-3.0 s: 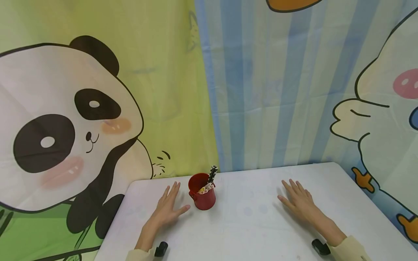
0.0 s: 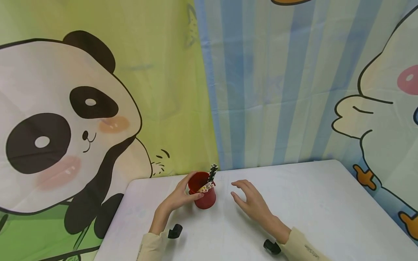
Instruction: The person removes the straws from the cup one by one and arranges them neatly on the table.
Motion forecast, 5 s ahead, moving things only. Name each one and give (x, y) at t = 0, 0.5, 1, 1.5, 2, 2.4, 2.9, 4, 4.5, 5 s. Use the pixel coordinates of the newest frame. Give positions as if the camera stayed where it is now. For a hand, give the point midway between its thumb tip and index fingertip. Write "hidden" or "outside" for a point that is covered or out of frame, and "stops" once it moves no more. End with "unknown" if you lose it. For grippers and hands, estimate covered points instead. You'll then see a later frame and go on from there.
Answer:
red and white striped straw: (208, 186) (208, 186) (208, 186) (208, 186) (208, 186) (209, 185) (210, 183) (215, 178) (225, 176) (234, 180)
right hand: (230, 191) (218, 191) (209, 190) (207, 189) (208, 190) (209, 189) (209, 186) (216, 180) (224, 177) (226, 179)

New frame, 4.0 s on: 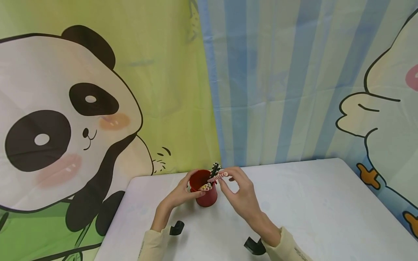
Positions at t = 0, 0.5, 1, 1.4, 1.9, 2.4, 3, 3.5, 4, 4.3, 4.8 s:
red and white striped straw: (217, 177) (227, 175) (236, 179) (242, 181) (249, 181) (250, 180) (243, 177) (241, 180) stops
right hand: (217, 179) (226, 176) (228, 178) (232, 183) (237, 182) (237, 180) (229, 178) stops

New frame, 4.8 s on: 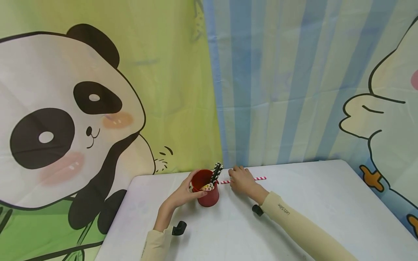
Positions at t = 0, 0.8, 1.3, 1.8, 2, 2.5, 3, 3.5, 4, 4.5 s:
right hand: (230, 180) (229, 182) (227, 183) (219, 187) (215, 190) (210, 191) (209, 191) (209, 190) (211, 187) (215, 184)

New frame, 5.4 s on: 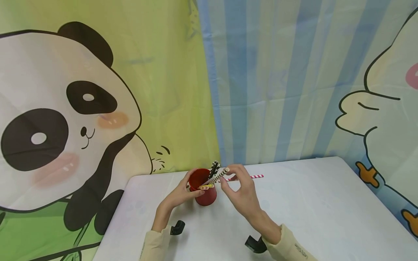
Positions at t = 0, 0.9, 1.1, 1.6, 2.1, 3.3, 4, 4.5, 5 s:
black and white striped straw: (216, 178) (227, 175) (230, 181) (238, 188) (240, 193) (242, 183) stops
right hand: (220, 178) (226, 176) (226, 179) (224, 189) (226, 194) (230, 183) stops

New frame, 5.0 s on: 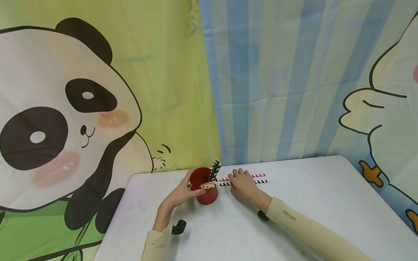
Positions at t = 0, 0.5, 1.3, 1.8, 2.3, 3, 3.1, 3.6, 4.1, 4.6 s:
lavender straw: (208, 183) (208, 183) (208, 183) (208, 183) (208, 184) (208, 184) (208, 184) (210, 181) (213, 179) (217, 177)
right hand: (232, 183) (230, 184) (223, 183) (214, 186) (211, 185) (210, 186) (210, 186) (211, 184) (214, 180) (219, 178)

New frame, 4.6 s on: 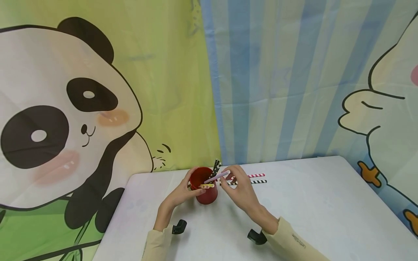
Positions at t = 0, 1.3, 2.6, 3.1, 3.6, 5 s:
lavender straw: (217, 177) (227, 173) (240, 178) (241, 182) (242, 188) (244, 190)
right hand: (219, 178) (232, 173) (234, 177) (231, 183) (229, 188) (229, 189)

